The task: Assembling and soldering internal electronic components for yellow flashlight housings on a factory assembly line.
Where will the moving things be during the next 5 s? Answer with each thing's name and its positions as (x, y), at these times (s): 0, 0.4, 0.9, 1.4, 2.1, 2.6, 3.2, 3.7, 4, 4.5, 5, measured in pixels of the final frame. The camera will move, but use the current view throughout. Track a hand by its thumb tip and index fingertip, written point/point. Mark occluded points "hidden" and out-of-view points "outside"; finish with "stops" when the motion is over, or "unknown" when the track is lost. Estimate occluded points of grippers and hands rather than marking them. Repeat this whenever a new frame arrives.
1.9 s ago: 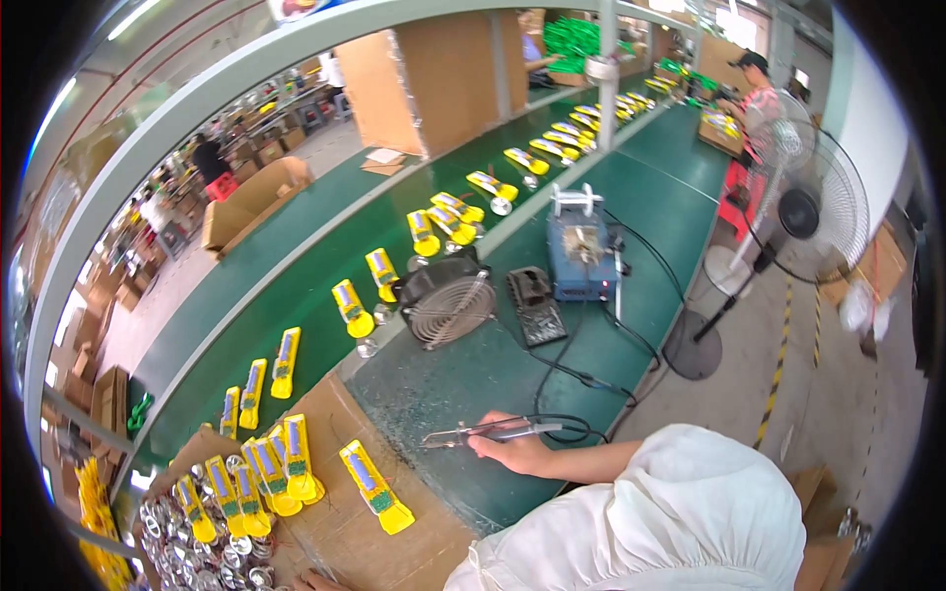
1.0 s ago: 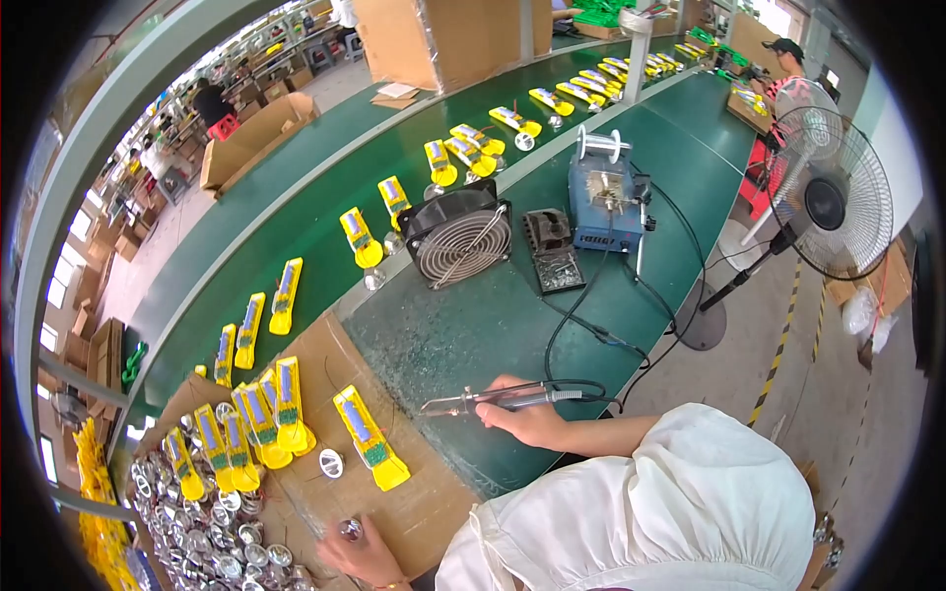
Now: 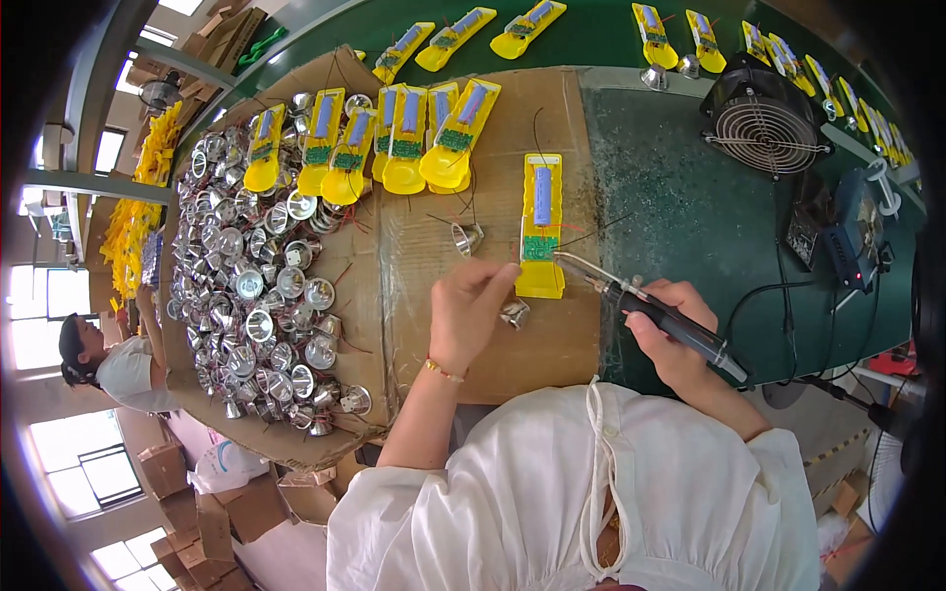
soldering iron with solder feeder: (653, 310) (649, 305) (653, 304) (657, 304) (646, 293) (648, 295) (696, 293) (714, 290) (717, 292) (722, 278) (733, 280)
yellow flashlight housing with battery: (542, 225) (542, 225) (542, 225) (542, 225) (542, 225) (542, 225) (547, 219) (641, 68) (678, 40) stops
yellow flashlight housing with battery: (528, 28) (528, 28) (528, 28) (528, 28) (528, 28) (528, 28) (528, 28) (528, 28) (582, 19) (576, 187) (568, 228)
silver reflector cup with wires: (514, 313) (518, 324) (516, 323) (519, 319) (518, 303) (519, 306) (528, 304) (630, 124) (648, 54) stops
silver reflector cup with wires: (467, 236) (467, 236) (467, 236) (467, 236) (467, 236) (467, 236) (467, 236) (467, 236) (467, 236) (467, 236) (487, 235)
left hand: (513, 271)/(513, 274) (534, 278)/(528, 280) (534, 275)/(526, 279) (529, 309)/(519, 299) (532, 269)/(529, 280) (530, 270)/(527, 282) (519, 264)/(518, 272) (600, 92)/(590, 97) (578, 38)/(547, 29) (595, 247)/(552, 216) (500, 254)/(477, 233)

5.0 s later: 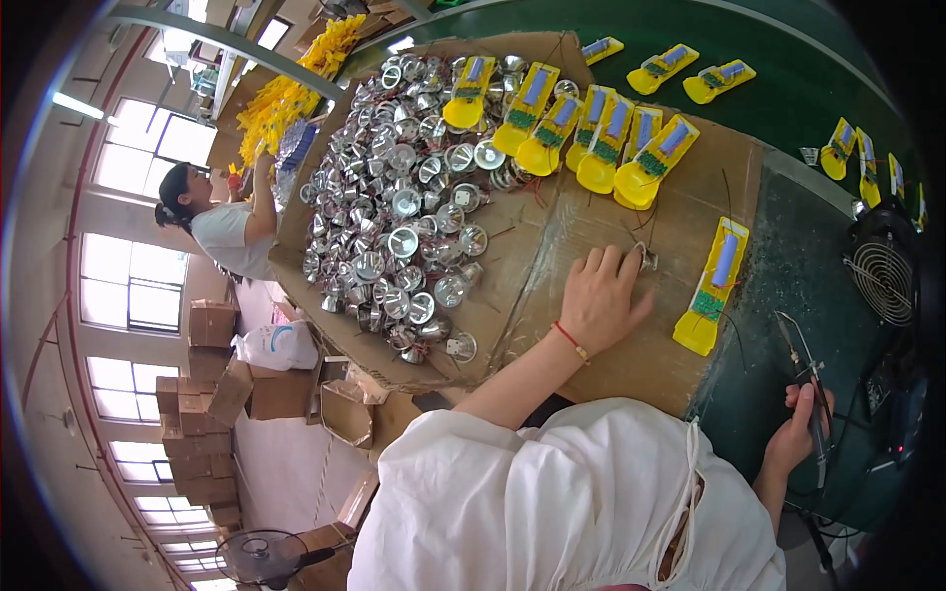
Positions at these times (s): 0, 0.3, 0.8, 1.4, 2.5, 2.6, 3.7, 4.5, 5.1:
soldering iron with solder feeder: (811, 396) (805, 398) (793, 400) (761, 394) hidden hidden (755, 383) (778, 388) (794, 394)
yellow flashlight housing with battery: (712, 285) (712, 285) (712, 285) (712, 285) (712, 285) (712, 285) (712, 285) (713, 279) (847, 152)
yellow flashlight housing with battery: (718, 81) (718, 81) (718, 81) (718, 81) (718, 81) (718, 81) (718, 81) (718, 81) (784, 98)
silver reflector cup with wires: (646, 259) (649, 272) (653, 296) (658, 322) (643, 322) (641, 313) (649, 314) (760, 220) (816, 157)
left hand: (647, 280)/(637, 253) (662, 266)/(661, 251) (658, 297)/(653, 294) (681, 321)/(675, 319) (655, 299)/(643, 287) (655, 307)/(646, 293) (668, 306)/(663, 308) (662, 302)/(657, 303) (780, 110)/(772, 89)
right hand: (809, 384)/(809, 377) (799, 385)/(801, 378) (788, 390)/(794, 385) (747, 378)/(756, 377) unknown

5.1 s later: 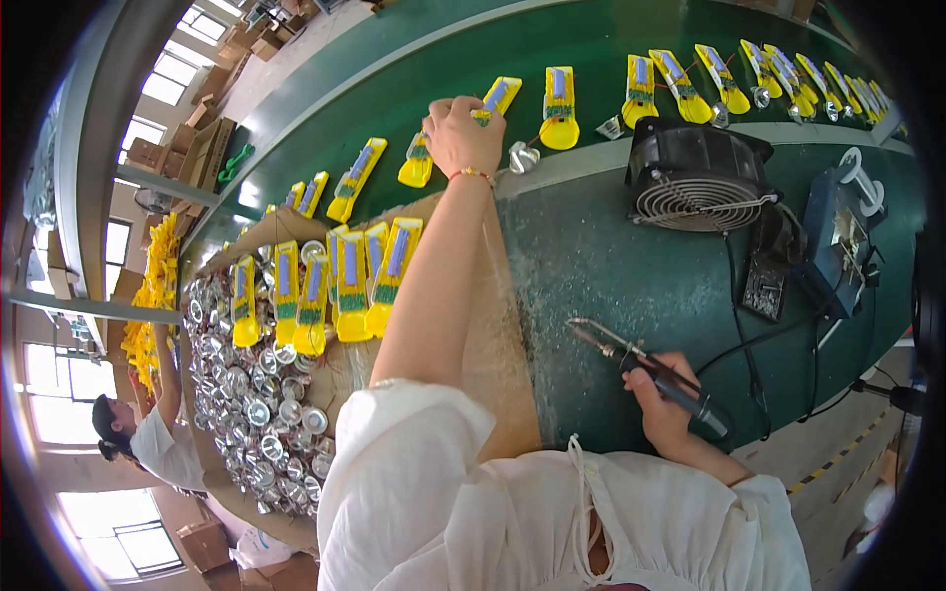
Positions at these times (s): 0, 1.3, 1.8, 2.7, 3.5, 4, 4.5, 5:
soldering iron with solder feeder: (658, 375) (667, 391) (640, 407) (590, 412) (602, 410) (599, 407) (590, 402) (605, 406)
yellow flashlight housing with battery: (491, 108) (490, 344) stops
left hand: (497, 120)/(479, 105) (323, 371)/(321, 369) (407, 387)/(398, 380) (474, 382)/(471, 383) (481, 381)/(477, 385) (486, 383)/(479, 384) (480, 373)/(475, 380) (477, 371)/(473, 379)
right hand: (633, 369)/(643, 360) (651, 387)/(655, 371) (623, 402)/(632, 387) (562, 408)/(574, 395) (575, 403)/(585, 391) (573, 404)/(583, 392) (562, 398)/(571, 386) (580, 399)/(589, 384)

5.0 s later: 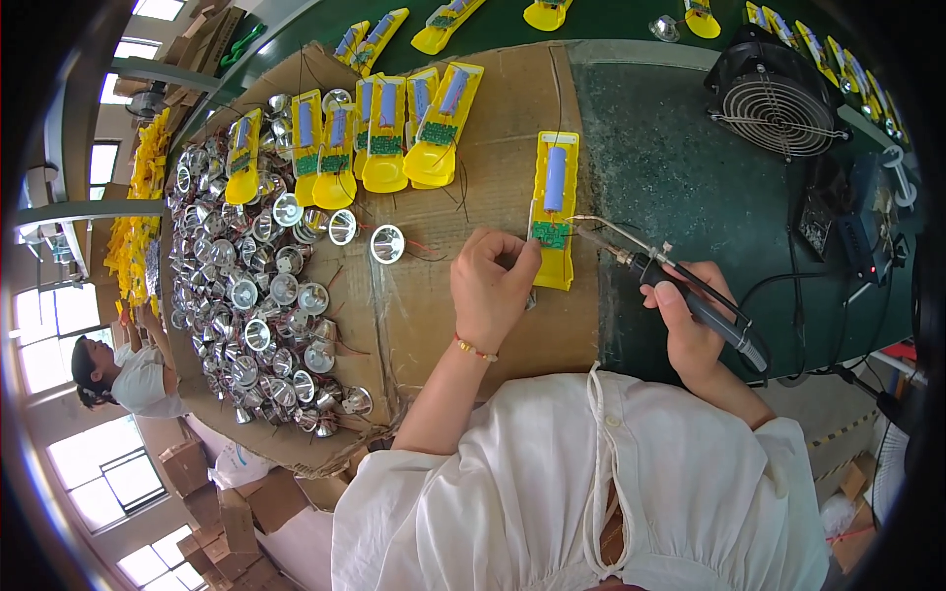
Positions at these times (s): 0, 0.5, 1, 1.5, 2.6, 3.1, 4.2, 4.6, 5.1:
soldering iron with solder feeder: (686, 295) (735, 285) (725, 282) (743, 275) (674, 307) (691, 304) (673, 292) (694, 296) (726, 282)
yellow flashlight housing with battery: (553, 210) (622, 96) (665, 1) stops
yellow flashlight housing with battery: (548, 12) (548, 12) (554, 16) (569, 209) stops
silver reflector cup with wires: (528, 300) (618, 177) (666, 26) stops
silver reflector cup with wires: (387, 244) (387, 244) (387, 244) (387, 244) (537, 314) stops
left hand: (533, 241)/(524, 252) (590, 135)/(581, 136) (573, 42)/(572, 12) (507, 265)/(493, 223) (550, 257)/(544, 255) (549, 255)/(544, 254) (552, 260)/(548, 260) (551, 259)/(545, 259) (531, 243)/(529, 241)
right hand: (661, 282)/(669, 269) (719, 271)/(726, 264) (706, 268)/(712, 264) (731, 261)/(731, 252) (645, 293)/(657, 286) (664, 292)/(672, 283) (646, 278)/(651, 272) (666, 279)/(672, 269) (708, 270)/(713, 262)

